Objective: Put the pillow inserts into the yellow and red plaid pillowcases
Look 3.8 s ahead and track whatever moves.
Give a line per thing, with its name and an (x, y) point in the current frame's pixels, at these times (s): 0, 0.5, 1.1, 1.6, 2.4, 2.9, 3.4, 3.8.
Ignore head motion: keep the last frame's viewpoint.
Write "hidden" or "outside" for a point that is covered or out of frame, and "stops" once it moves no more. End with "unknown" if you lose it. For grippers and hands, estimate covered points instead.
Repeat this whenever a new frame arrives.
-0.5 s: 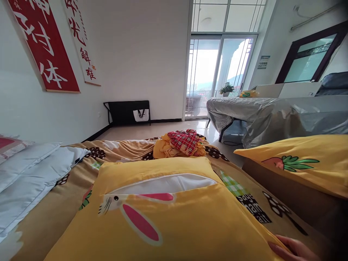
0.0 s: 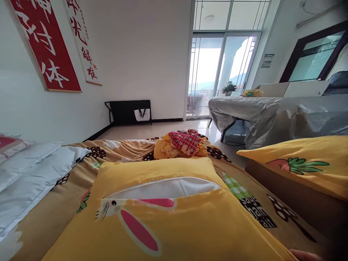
yellow rabbit pillowcase: hidden (161, 215) (160, 198) (161, 195) (160, 194) (161, 193) (157, 196) (159, 201)
white pillow insert: hidden (165, 187) (165, 199) (166, 197) (166, 198) (167, 198) (164, 190) (162, 184)

